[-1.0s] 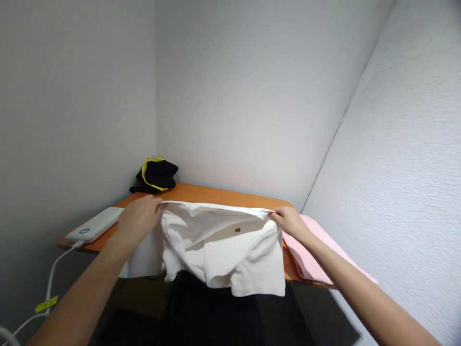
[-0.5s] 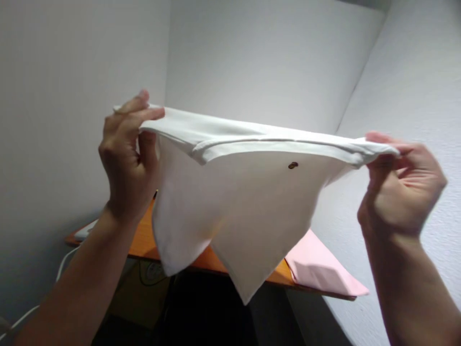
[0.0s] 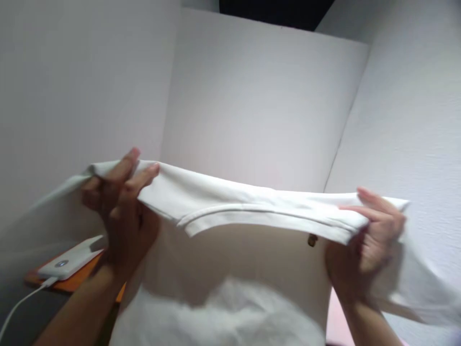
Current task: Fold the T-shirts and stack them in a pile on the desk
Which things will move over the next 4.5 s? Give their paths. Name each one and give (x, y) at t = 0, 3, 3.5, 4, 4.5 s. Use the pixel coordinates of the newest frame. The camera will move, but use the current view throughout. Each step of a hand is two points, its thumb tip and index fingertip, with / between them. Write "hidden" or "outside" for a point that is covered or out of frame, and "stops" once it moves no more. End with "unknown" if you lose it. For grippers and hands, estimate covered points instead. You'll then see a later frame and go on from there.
white T-shirt: (234, 284) (196, 284) (190, 281) (195, 276) (187, 271)
right hand: (349, 215)/(333, 204) (198, 204)/(198, 203) (187, 212)/(187, 209) (188, 230)/(195, 222) (190, 231)/(199, 221)

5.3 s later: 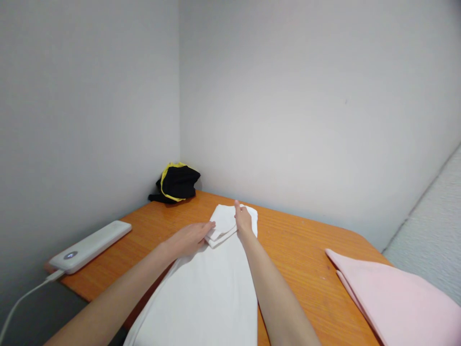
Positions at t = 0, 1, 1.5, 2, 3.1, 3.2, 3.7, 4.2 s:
white T-shirt: (212, 279) (215, 289) (213, 298) (210, 315) (213, 304) (211, 298) (210, 329) (450, 345)
left hand: (204, 240)/(217, 229) outside unknown
right hand: (233, 210)/(235, 209) outside unknown

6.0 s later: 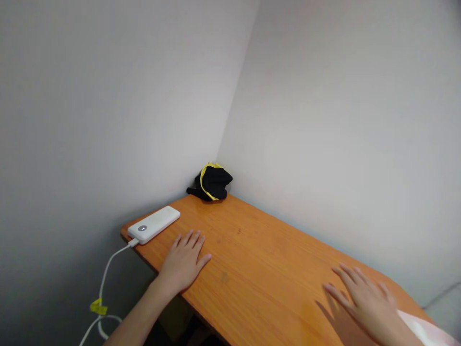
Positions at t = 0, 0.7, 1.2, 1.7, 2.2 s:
black T-shirt with white logo: (215, 182) (216, 180) (262, 279) outside outside
left hand: (209, 253)/(205, 238) (205, 251)/(204, 236) (202, 249)/(203, 234) outside outside
right hand: (310, 275)/(313, 260) (215, 182)/(215, 186) (319, 291)/(308, 283) outside outside

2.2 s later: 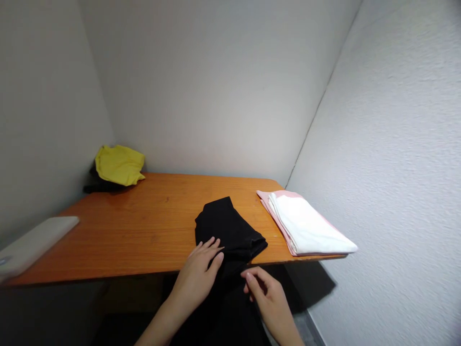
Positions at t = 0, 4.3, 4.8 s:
black T-shirt with white logo: (229, 240) (175, 233) (175, 233)

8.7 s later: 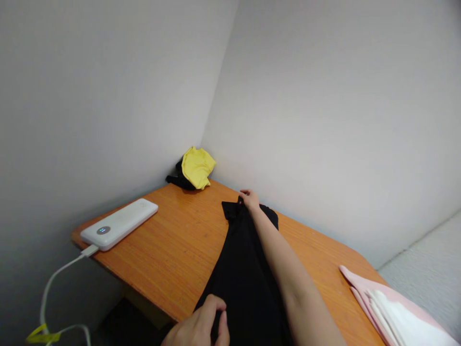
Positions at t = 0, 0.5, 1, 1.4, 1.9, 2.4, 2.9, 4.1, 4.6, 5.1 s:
black T-shirt with white logo: (243, 274) (249, 297) (271, 292) (270, 310) (245, 279) (243, 274) (247, 270) (251, 294) stops
right hand: (238, 193)/(239, 193) (253, 240)/(252, 233) outside outside (239, 231)/(243, 220) (241, 230)/(241, 219) (226, 249)/(240, 229) unknown

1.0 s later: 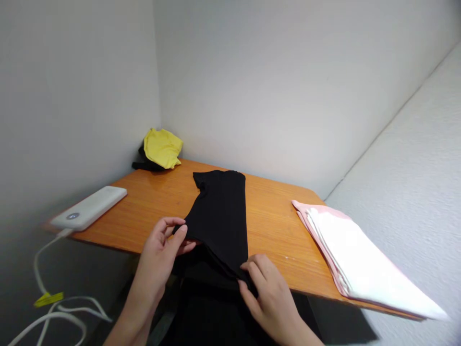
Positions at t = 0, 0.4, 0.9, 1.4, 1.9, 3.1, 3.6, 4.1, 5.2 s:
black T-shirt with white logo: (220, 221) (224, 234) (217, 227) (217, 225) (219, 221) (222, 234) (222, 234) (222, 234) (233, 244)
left hand: (192, 225)/(184, 223) (192, 257)/(188, 263) (198, 182)/(191, 184) (203, 178)/(200, 177) (208, 173)/(205, 176) unknown
right hand: (246, 279)/(243, 274) (257, 284)/(262, 279) (205, 193)/(210, 185) (207, 192)/(209, 184) (192, 207)/(207, 192) unknown

